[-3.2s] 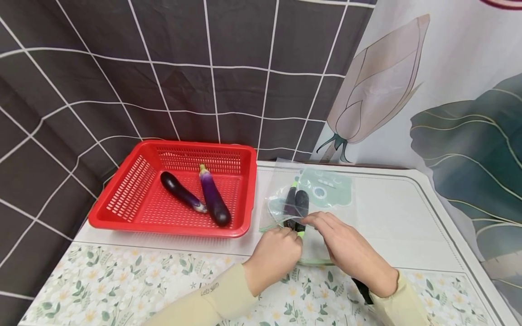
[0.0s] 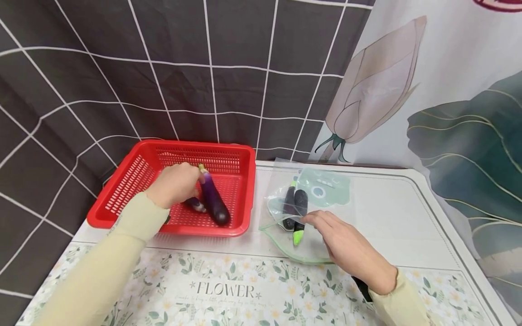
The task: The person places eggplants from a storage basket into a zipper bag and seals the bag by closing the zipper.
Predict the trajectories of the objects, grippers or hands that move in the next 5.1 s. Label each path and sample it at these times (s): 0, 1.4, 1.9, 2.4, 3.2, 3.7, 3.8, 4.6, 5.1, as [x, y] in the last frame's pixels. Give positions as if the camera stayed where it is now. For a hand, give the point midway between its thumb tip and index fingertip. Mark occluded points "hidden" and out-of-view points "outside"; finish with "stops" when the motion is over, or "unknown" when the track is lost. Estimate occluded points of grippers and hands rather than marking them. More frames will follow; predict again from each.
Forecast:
small dark eggplant with pale stem: [193, 202] [182, 194] [184, 192] [183, 192] [183, 192] [193, 196] [192, 195] [198, 189] [199, 185]
left hand: [203, 188] [200, 210] [194, 208] [194, 208] [196, 207] [199, 205] [198, 204] [202, 196] [203, 191]

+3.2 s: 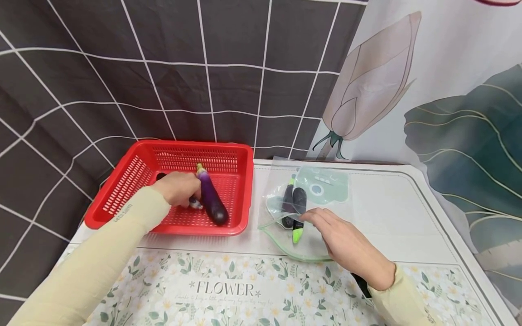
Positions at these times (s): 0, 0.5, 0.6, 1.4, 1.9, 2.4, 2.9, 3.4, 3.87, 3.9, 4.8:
small dark eggplant with pale stem: [180, 192] [190, 195] [190, 195] [196, 189] [197, 185] [199, 184] [202, 185] [208, 189] [212, 189] [213, 190] [237, 196]
left hand: [194, 207] [196, 205] [196, 204] [200, 196] [201, 191] [206, 190] [211, 189] [216, 194] [223, 197] [223, 198] [246, 219]

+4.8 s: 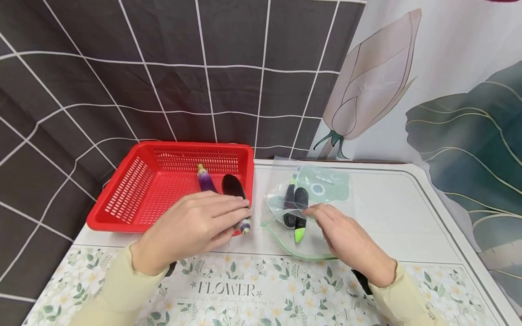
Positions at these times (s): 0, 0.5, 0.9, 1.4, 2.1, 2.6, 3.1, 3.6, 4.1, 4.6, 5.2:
small dark eggplant with pale stem: [237, 198] [256, 212] [267, 224] [278, 239] [291, 245] [300, 242] [305, 236] [312, 233] [313, 228] [310, 223] [307, 213]
dark eggplant with bright green stem: [301, 213] [301, 213] [301, 213] [301, 213] [301, 213] [301, 213] [301, 213] [301, 213] [299, 208] [297, 204] [292, 199]
dark eggplant with light green stem: [290, 203] [290, 203] [290, 203] [290, 203] [290, 203] [290, 203] [290, 203] [290, 203] [288, 199] [287, 197] [282, 192]
left hand: [247, 221] [255, 233] [263, 245] [272, 267] [288, 268] [299, 260] [307, 254] [315, 250] [321, 242] [320, 236] [316, 233]

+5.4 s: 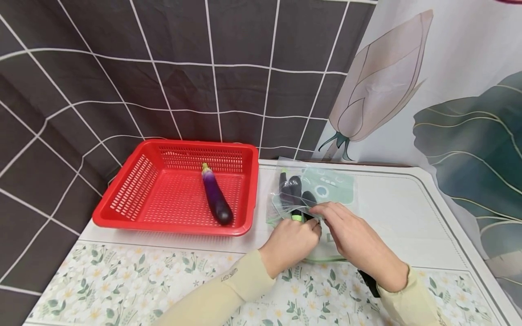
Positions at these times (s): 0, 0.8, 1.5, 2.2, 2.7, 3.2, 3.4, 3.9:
small dark eggplant with pale stem: [311, 210] [307, 202] stops
left hand: [317, 231] [314, 225] [311, 226] [306, 236] [305, 236] [285, 234] [269, 219] [241, 193]

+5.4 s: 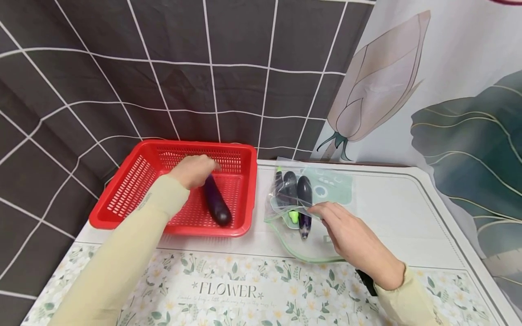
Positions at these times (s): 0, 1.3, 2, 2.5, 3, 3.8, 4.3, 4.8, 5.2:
long purple eggplant with yellow-green stem: [214, 197] hidden hidden hidden hidden [210, 187] [212, 186] [215, 188] [221, 189]

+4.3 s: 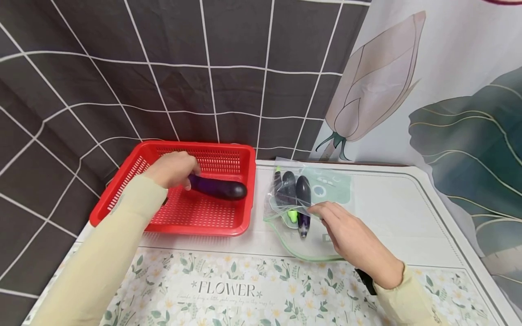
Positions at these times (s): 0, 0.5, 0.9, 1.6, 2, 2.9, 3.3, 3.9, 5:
long purple eggplant with yellow-green stem: [209, 186] [212, 187] [216, 189] [231, 198] [243, 206] [265, 219] [272, 223] [281, 227] [300, 232]
left hand: [196, 182] [198, 184] [202, 187] [214, 195] [222, 203] [243, 214] [254, 217] [266, 219] [292, 230]

